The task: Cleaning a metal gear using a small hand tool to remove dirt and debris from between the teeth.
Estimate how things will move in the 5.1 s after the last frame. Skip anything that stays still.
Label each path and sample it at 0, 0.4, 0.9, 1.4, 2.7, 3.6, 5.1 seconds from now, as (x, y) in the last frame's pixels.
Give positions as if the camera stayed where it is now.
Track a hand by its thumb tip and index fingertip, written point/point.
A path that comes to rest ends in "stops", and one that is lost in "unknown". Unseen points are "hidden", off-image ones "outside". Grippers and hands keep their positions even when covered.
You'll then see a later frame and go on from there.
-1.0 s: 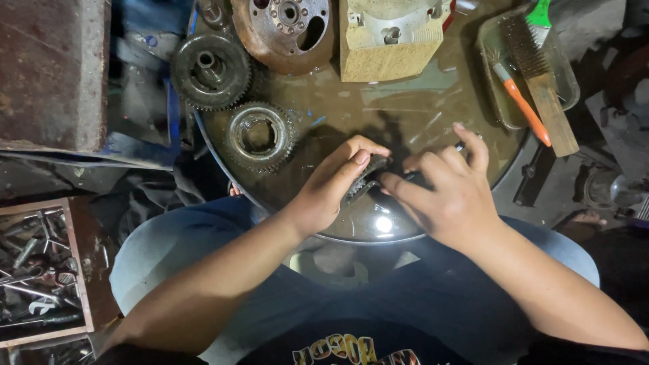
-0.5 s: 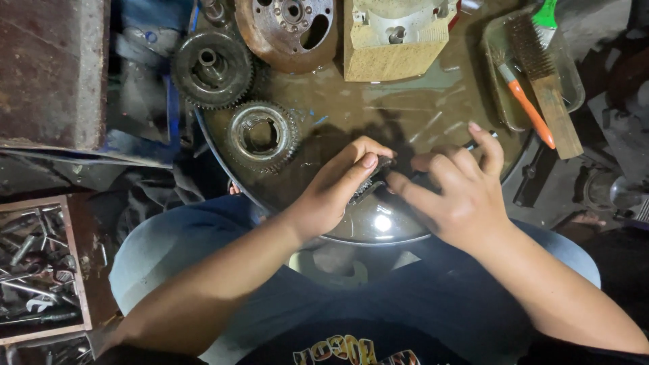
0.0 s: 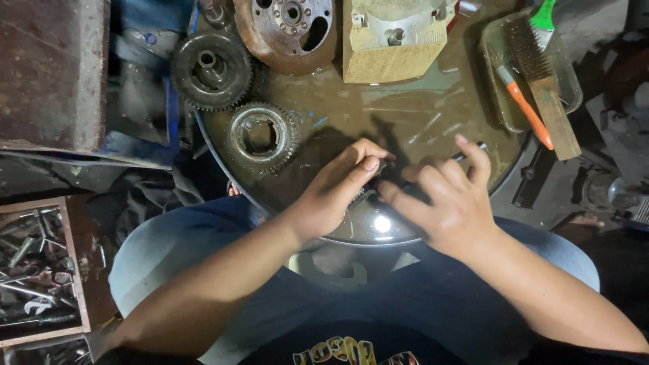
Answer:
small dark metal gear: (367, 180) (367, 177) (363, 170) (363, 171) (354, 164) (363, 165) (356, 167)
thin dark metal scraper tool: (414, 180) (397, 175) (392, 167) (391, 165) (379, 174) (383, 174) (369, 180)
left hand: (372, 160)/(388, 162) (366, 157)/(389, 156) (363, 152)/(382, 141) (364, 151)/(380, 140) (357, 143)/(371, 132) (375, 162)/(385, 146) (355, 145)/(374, 136)
right hand: (397, 179)/(382, 187) (392, 181)/(395, 176) (397, 175)/(395, 171) (397, 173)/(396, 169) (387, 183)/(388, 180) (393, 177)/(399, 178) (381, 186)/(379, 187)

